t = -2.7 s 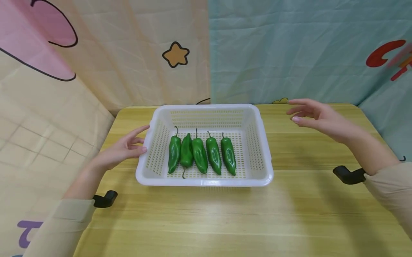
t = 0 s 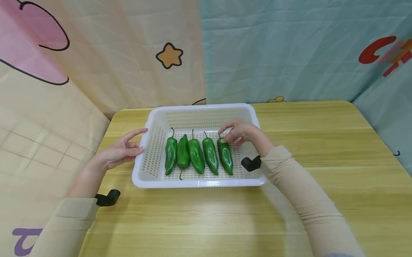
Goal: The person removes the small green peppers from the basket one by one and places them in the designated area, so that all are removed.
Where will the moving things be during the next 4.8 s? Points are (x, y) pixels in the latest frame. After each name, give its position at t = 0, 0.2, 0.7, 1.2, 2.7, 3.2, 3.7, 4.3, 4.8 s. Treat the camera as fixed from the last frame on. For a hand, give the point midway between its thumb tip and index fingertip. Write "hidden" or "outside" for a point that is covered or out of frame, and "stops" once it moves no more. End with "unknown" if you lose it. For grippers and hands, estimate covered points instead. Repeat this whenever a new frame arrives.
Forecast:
green pepper: (225, 155) (225, 155) (223, 155) (223, 155) (216, 143) (217, 137) (219, 132) (229, 126) (241, 124)
right hand: (219, 138) (220, 141) (217, 146) (217, 148) (212, 132) (213, 126) (217, 120) (228, 114) (240, 111)

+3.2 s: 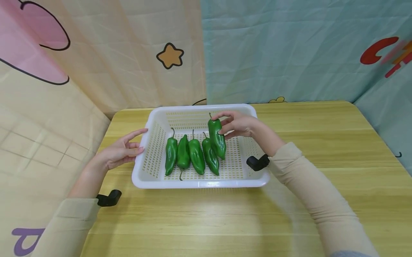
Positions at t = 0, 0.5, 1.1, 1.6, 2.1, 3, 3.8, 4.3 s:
green pepper: (217, 138) (220, 133) (229, 127) (242, 124) (254, 123) (271, 121) (273, 124) (271, 127)
right hand: (214, 126) (218, 121) (229, 114) (241, 112) (254, 110) (273, 109) (276, 112) (274, 117)

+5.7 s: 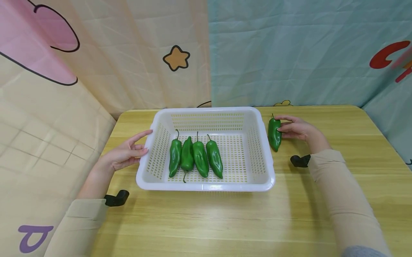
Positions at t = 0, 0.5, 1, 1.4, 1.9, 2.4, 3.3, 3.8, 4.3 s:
right hand: (275, 124) (274, 124) (276, 122) (281, 117) (272, 112) (249, 115) (215, 130) (211, 140) (212, 146)

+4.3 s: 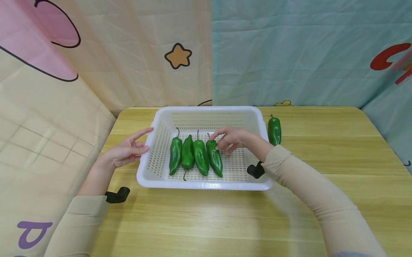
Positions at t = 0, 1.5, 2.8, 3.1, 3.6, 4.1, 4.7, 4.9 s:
green pepper: (214, 157) (214, 157) (211, 149) (211, 146) (213, 142) (220, 137) (233, 132) (237, 131)
right hand: (213, 145) (211, 152) (209, 141) (210, 138) (212, 133) (219, 127) (232, 122) (237, 121)

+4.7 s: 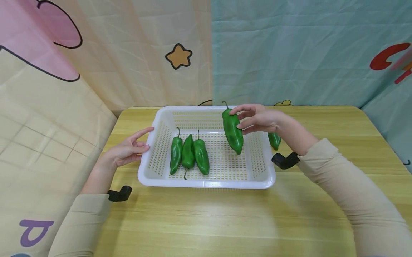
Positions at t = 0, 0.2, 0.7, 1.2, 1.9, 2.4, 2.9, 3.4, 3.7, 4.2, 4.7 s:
green pepper: (233, 131) (237, 130) (250, 128) (260, 126) (273, 129) (281, 129) (287, 130) (290, 132) (290, 133) (290, 136) (288, 136)
right hand: (232, 121) (237, 120) (251, 117) (263, 117) (278, 119) (286, 120) (292, 121) (295, 124) (296, 125) (293, 129) (292, 129)

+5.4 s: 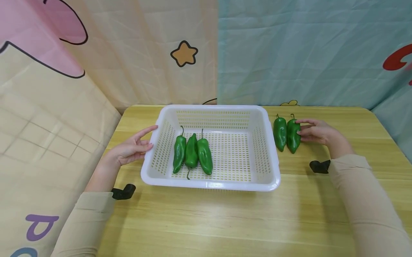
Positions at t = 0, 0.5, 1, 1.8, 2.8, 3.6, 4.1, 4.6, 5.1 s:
right hand: (295, 127) (296, 126) (302, 123) (285, 120) (246, 121) (223, 127) (213, 134) (206, 141) (203, 146)

